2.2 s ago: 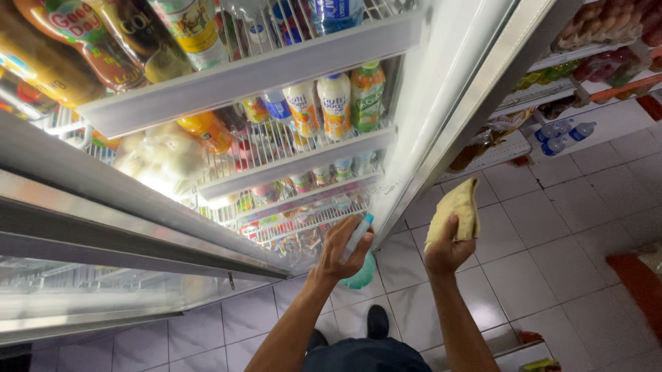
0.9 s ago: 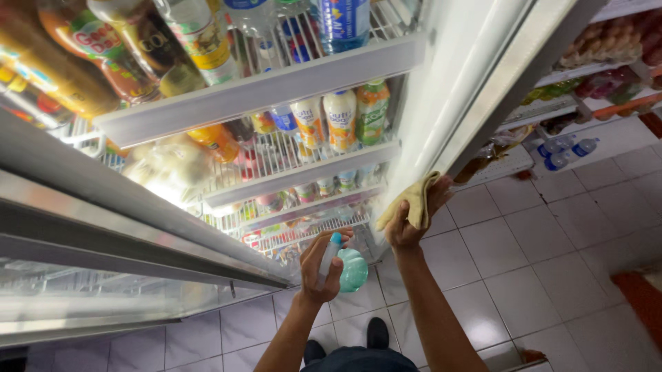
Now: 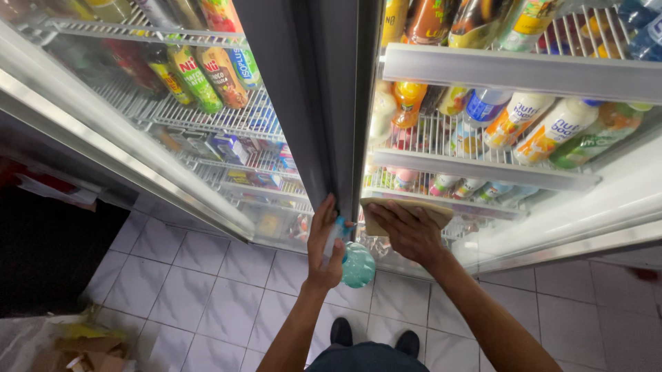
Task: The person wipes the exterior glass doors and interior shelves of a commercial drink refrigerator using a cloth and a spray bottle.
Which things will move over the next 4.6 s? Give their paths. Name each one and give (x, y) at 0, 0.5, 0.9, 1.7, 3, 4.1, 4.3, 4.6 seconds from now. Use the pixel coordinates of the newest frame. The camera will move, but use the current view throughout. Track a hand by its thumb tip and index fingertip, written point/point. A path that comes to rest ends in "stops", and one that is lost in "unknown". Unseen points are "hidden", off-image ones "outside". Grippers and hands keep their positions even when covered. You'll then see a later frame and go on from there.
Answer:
yellow cleaning cloth: (407, 214) (403, 205) (403, 217) (562, 239) (556, 248) (386, 223) (399, 235) (416, 226)
teal spray bottle: (352, 258) (340, 267) (358, 277) (467, 290) (468, 288) (361, 268) (356, 267) (348, 264)
left hand: (338, 238)/(350, 222) (331, 243)/(346, 233) (354, 260)/(366, 244) (472, 270)/(475, 259) (472, 261)/(474, 257) (345, 258)/(341, 230) (348, 247)/(350, 226) (338, 242)/(347, 227)
right hand: (395, 223)/(371, 210) (379, 208)/(366, 195) (387, 230)/(369, 214) (541, 248)/(526, 234) (524, 243)/(551, 237) (371, 238)/(365, 216) (392, 247)/(379, 229) (406, 236)/(395, 217)

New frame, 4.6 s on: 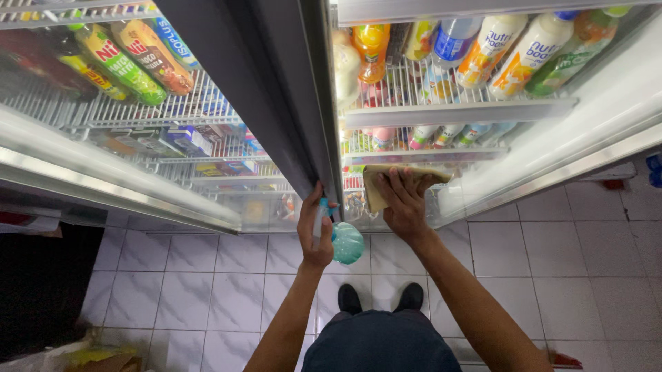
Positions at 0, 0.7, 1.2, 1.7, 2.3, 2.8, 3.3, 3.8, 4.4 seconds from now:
yellow cleaning cloth: (401, 183) (384, 182) (378, 178) (386, 173) (421, 184) (561, 181) (455, 187) (375, 187) (507, 194)
teal spray bottle: (340, 238) (339, 237) (334, 238) (332, 243) (399, 246) (478, 242) (425, 232) (346, 237) (430, 243)
left hand: (325, 217)/(332, 199) (323, 220)/(337, 202) (319, 221)/(335, 205) (321, 221)/(333, 214) (400, 227)/(402, 217) (490, 220)/(486, 209) (421, 213)/(418, 202) (334, 224)/(328, 199) (434, 221)/(432, 213)
right hand: (393, 195)/(379, 178) (371, 189)/(354, 179) (359, 185)/(346, 174) (363, 186)/(356, 171) (402, 196)/(392, 183) (536, 183)/(576, 175) (432, 199)/(453, 176) (357, 200)/(343, 188) (490, 206)/(481, 190)

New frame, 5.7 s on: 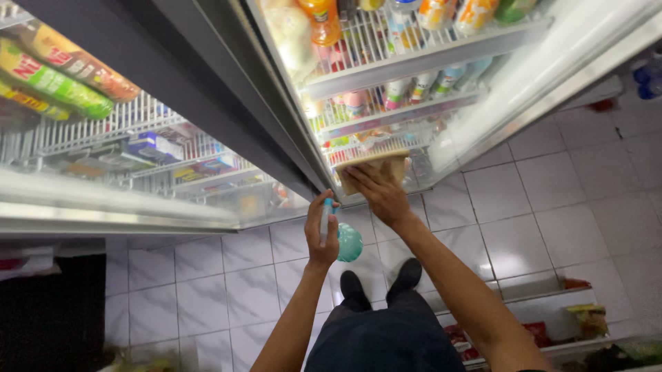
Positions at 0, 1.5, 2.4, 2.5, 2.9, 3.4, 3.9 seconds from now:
yellow cleaning cloth: (372, 169) (491, 136) (486, 141) (460, 146) (361, 157) (363, 169) (355, 175)
teal spray bottle: (342, 238) (423, 201) (442, 184) (426, 188) (359, 209) (355, 221) (360, 230)
left hand: (332, 213)/(331, 194) (415, 174)/(418, 169) (440, 179)/(440, 163) (418, 185)/(420, 170) (345, 219)/(332, 185) (352, 223)/(349, 201) (355, 228)/(355, 207)
right hand: (368, 185)/(348, 170) (474, 136)/(503, 128) (471, 142)/(490, 131) (452, 144)/(462, 135) (348, 167)/(340, 159) (353, 178)/(341, 175) (339, 183)/(330, 182)

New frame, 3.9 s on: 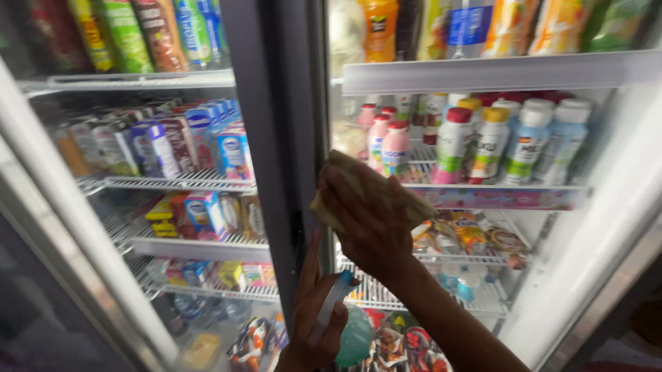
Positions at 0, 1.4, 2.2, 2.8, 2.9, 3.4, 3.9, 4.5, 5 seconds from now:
yellow cleaning cloth: (367, 195) (396, 231) (369, 227) (420, 252) (459, 254) (641, 289) (489, 275) (378, 289) (553, 300)
teal spray bottle: (349, 325) (368, 358) (337, 361) (383, 360) (410, 366) outside outside outside outside
left hand: (339, 301)/(353, 276) (352, 335)/(365, 312) (332, 327)/(343, 309) (395, 333)/(392, 313) (421, 338)/(418, 319) (492, 351)/(489, 324) (422, 347)/(419, 342) (355, 363)/(361, 342) (455, 358)/(458, 351)
right hand: (338, 212)/(323, 183) (377, 246)/(368, 215) (348, 237)/(337, 211) (407, 263)/(392, 241) (439, 265)/(432, 241) (603, 289)/(658, 281) (457, 283)/(478, 259) (369, 300)/(344, 280) (545, 311)/(551, 286)

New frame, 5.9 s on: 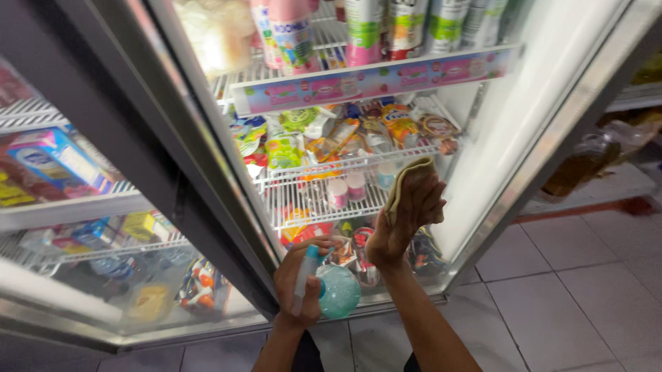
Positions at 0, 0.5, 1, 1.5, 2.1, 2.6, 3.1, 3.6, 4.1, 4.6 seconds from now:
yellow cleaning cloth: (412, 190) (291, 214) (297, 210) (351, 212) (483, 201) (514, 193) (492, 200) (482, 211) (338, 226) (342, 248)
teal spray bottle: (330, 287) (264, 306) (260, 308) (279, 308) (368, 291) (416, 281) (423, 280) (402, 291) (298, 304) (277, 311)
left hand: (313, 273)/(324, 250) (238, 301)/(260, 270) (241, 300)/(256, 271) (263, 303)/(278, 274) (371, 275)/(371, 255) (421, 261)/(418, 243) (431, 258)/(430, 242) (405, 268)/(406, 259) (273, 313)/(288, 280) (260, 304)/(277, 284)
right hand: (386, 207)/(407, 177) (278, 235)/(250, 215) (275, 230)/(264, 205) (331, 227)/(331, 203) (465, 207)/(489, 194) (498, 197)/(508, 175) (465, 201)/(481, 182) (458, 219)/(477, 200) (324, 246)/(317, 218) (322, 257)/(310, 243)

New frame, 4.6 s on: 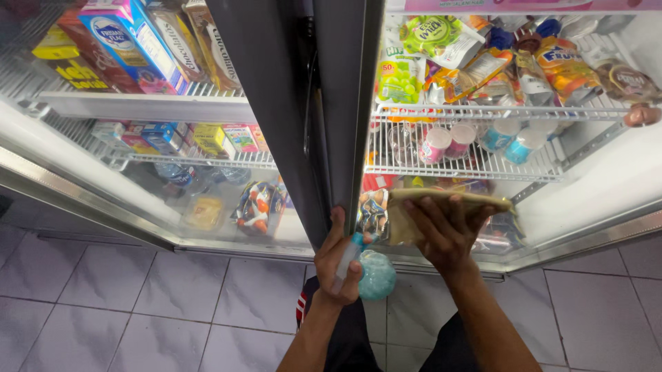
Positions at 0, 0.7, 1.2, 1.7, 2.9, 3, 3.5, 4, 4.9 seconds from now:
yellow cleaning cloth: (445, 213) (503, 213) (648, 239) (597, 238) (416, 212) (405, 211) (416, 224) (398, 226) (506, 240)
teal spray bottle: (368, 271) (435, 278) (513, 287) (526, 287) (362, 281) (367, 284) (371, 285) (368, 283) (437, 301)
left hand: (354, 261)/(366, 238) (445, 270)/(442, 248) (539, 260)/(535, 250) (540, 269)/(539, 255) (351, 266)/(357, 246) (358, 268)/(363, 248) (368, 275)/(370, 253) (360, 268)/(362, 251) (442, 286)/(439, 268)
right hand: (415, 217)/(407, 199) (475, 213)/(479, 199) (625, 241)/(660, 224) (562, 241)/(606, 227) (400, 219)/(376, 205) (385, 218)/(365, 204) (408, 227)/(381, 215) (382, 230)/(360, 219) (489, 244)/(488, 225)

